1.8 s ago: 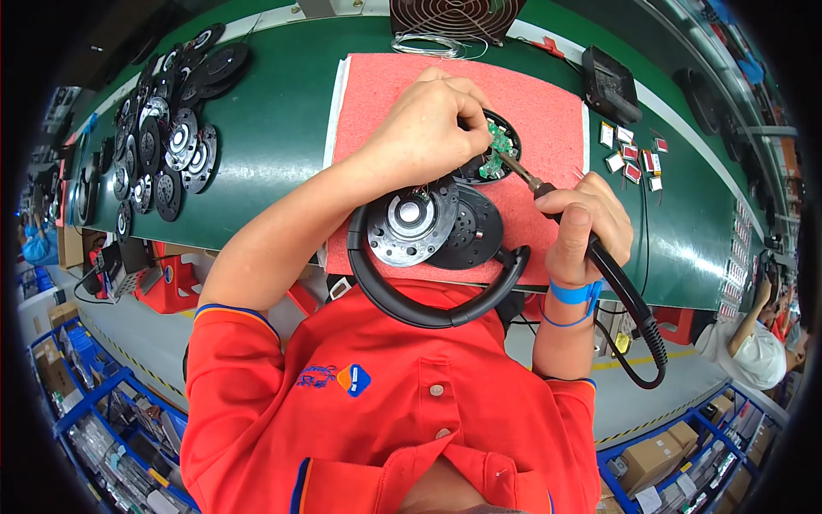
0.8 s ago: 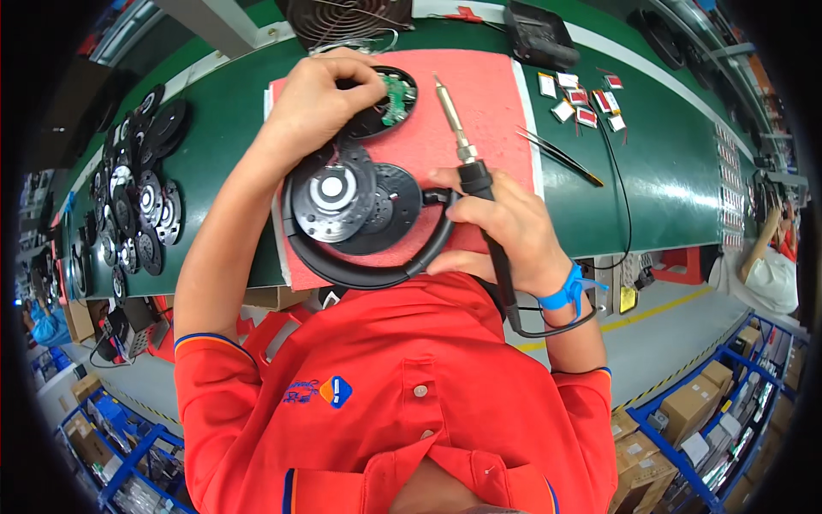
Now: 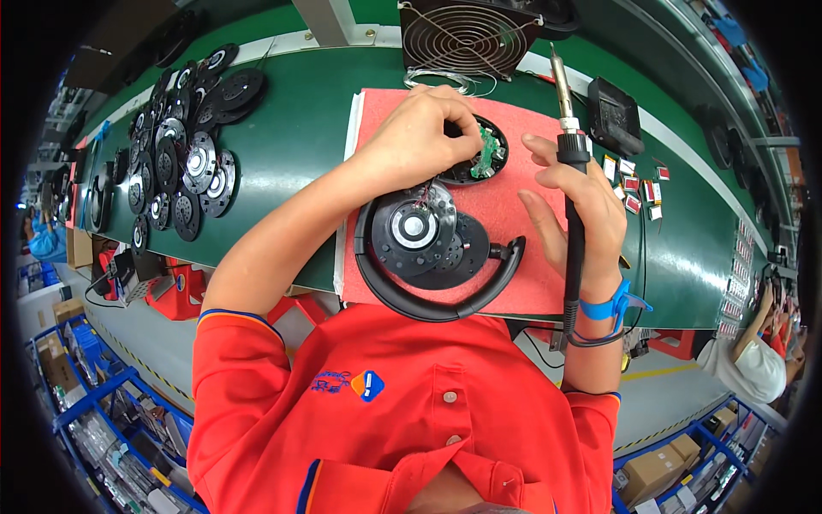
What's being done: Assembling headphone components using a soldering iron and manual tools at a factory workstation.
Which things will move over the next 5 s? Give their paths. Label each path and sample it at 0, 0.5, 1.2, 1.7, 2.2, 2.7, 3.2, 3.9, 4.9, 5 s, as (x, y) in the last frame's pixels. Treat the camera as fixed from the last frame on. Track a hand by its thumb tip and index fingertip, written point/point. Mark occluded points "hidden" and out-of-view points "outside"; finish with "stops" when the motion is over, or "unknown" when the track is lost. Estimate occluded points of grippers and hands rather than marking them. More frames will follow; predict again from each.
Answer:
soldering iron: (574, 186) (535, 178) (595, 181) (571, 233) (563, 231) (558, 228) (562, 231) (565, 228) (557, 224) (557, 225)
left hand: (474, 145)/(469, 141) (476, 145)/(472, 141) (467, 145)/(465, 145) (470, 148)/(465, 142) (468, 149)/(465, 141) (468, 148)/(462, 141) (468, 146)/(461, 139) stops
right hand: (527, 193)/(547, 177) (508, 181)/(514, 170) (563, 198)/(574, 160) (563, 212)/(545, 210) (544, 205)/(537, 207) (541, 204)/(529, 207) (551, 209)/(535, 208) (557, 206)/(540, 206) (541, 200)/(528, 203) (540, 200)/(528, 203)

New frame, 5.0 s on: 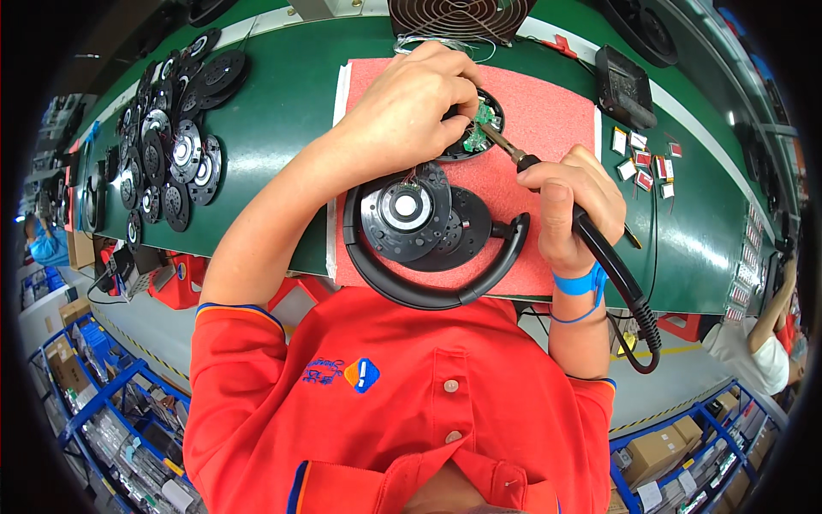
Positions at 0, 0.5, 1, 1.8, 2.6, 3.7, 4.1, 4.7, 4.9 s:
soldering iron: (565, 202) (570, 205) (576, 205) (517, 163) (571, 208) (667, 191) (548, 265) (654, 318) (714, 155)
black headphones with open earcup and silver driver: (430, 209) (430, 208) (429, 207) (427, 210) (428, 212) (420, 213) (453, 199) (600, 167) (647, 67)
left hand: (459, 118)/(459, 110) (462, 117)/(459, 109) (461, 116)/(461, 109) (462, 116)/(463, 111) (458, 119)/(460, 115) (457, 119)/(453, 120) (311, 42)/(309, 35) (189, 38)/(189, 29) (199, 31)/(193, 13)
right hand: (547, 174)/(533, 177) (553, 178)/(537, 181) (565, 179)/(545, 178) (483, 162)/(490, 132) (561, 180)/(541, 187) (661, 161)/(646, 149) (503, 292)/(532, 271) (603, 306)/(622, 319) (673, 148)/(699, 137)

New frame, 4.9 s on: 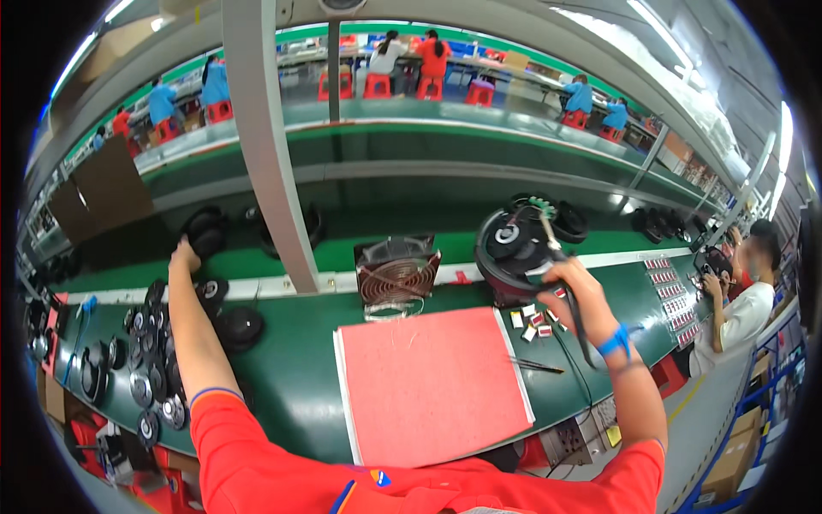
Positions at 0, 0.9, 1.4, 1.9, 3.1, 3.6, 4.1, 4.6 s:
soldering iron: (565, 280) (558, 363) (558, 358) (565, 357) (429, 356) (471, 347) stops
black headphones with open earcup: (205, 231) (312, 369) (425, 400) (440, 401) (427, 407) (427, 411) stops
round black speaker driver plate: (239, 325) (239, 325) (239, 325) (239, 325) (256, 325) (270, 338) stops
left hand: (187, 265)/(181, 242) (272, 367)/(265, 346) (400, 360)/(393, 349) (438, 383)/(429, 373) (236, 306)/(239, 309) (435, 371)/(431, 377) (433, 376)/(435, 374) (428, 365)/(430, 364)
right hand: (541, 298)/(550, 280) (540, 367)/(546, 356) (544, 360)/(543, 355) (557, 359)/(556, 350) (424, 379)/(422, 359) (442, 369)/(446, 355) (443, 368)/(450, 349) (445, 364)/(449, 348)

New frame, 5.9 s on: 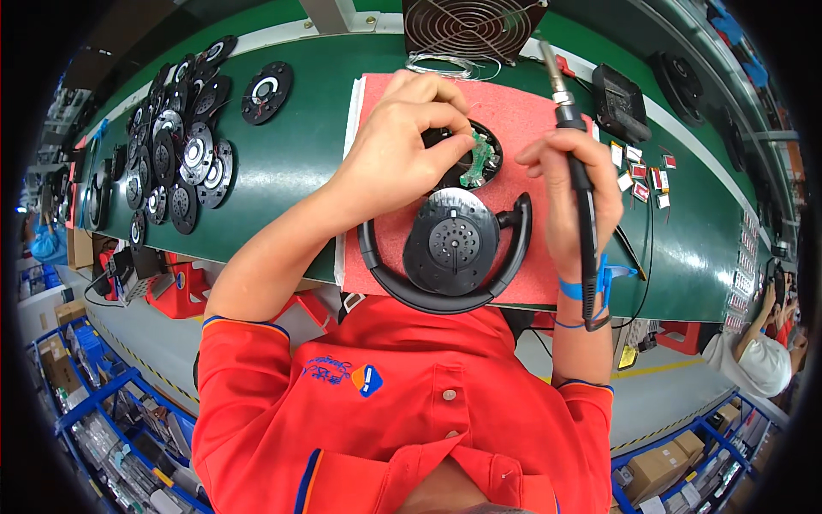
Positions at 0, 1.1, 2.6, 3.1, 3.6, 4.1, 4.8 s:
soldering iron: (577, 161) (570, 233) (567, 231) (563, 230) (571, 231) (568, 234) hidden
left hand: (463, 140)/(464, 135) (463, 160)/(462, 154) stops
right hand: (545, 152)/(549, 136) (567, 204)/(545, 216) (551, 195)/(538, 215) (549, 198)/(536, 214) (551, 196)/(543, 216) (556, 199)/(539, 218) unknown

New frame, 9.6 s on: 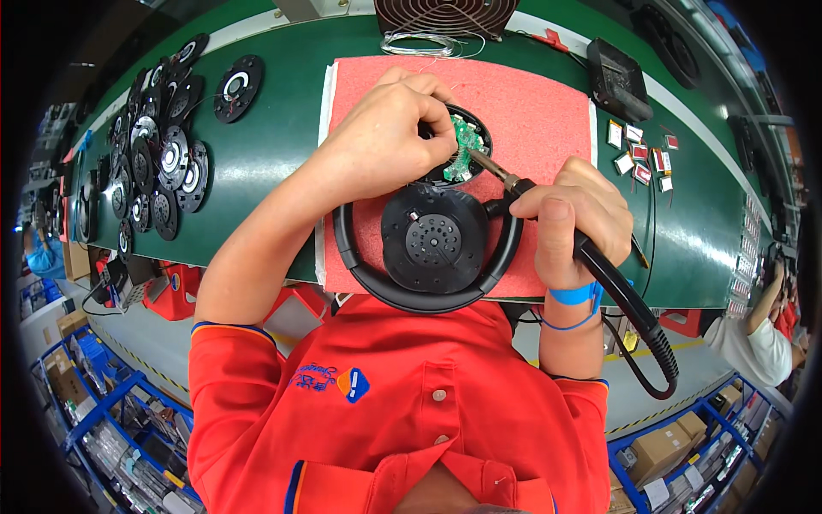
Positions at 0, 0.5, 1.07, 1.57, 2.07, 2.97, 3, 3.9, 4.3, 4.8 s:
soldering iron: (561, 225) (558, 223) (559, 225) (560, 226) (570, 226) (555, 308) (572, 309) (674, 166) (670, 188) (680, 197)
black headphones with open earcup: (430, 220) (432, 220) (432, 220) (432, 221) (430, 225) (513, 236) (531, 232) (625, 9) stops
left hand: (443, 142)/(441, 141) (445, 141)/(443, 137) (445, 140)/(444, 138) (445, 142)/(443, 140) (432, 147)/(425, 146) (422, 115)/(421, 126) (423, 115)/(423, 126) (415, 159)/(427, 145) (419, 161)/(433, 150) (449, 152)/(445, 144)
right hand: (547, 192)/(532, 206) (542, 188)/(529, 206) (545, 189)/(532, 207) (541, 189)/(531, 207) (532, 225)/(531, 197) (536, 333)/(533, 314) (555, 335)/(551, 314) (644, 158)/(664, 142) (654, 184)/(664, 172) (668, 184)/(678, 167)

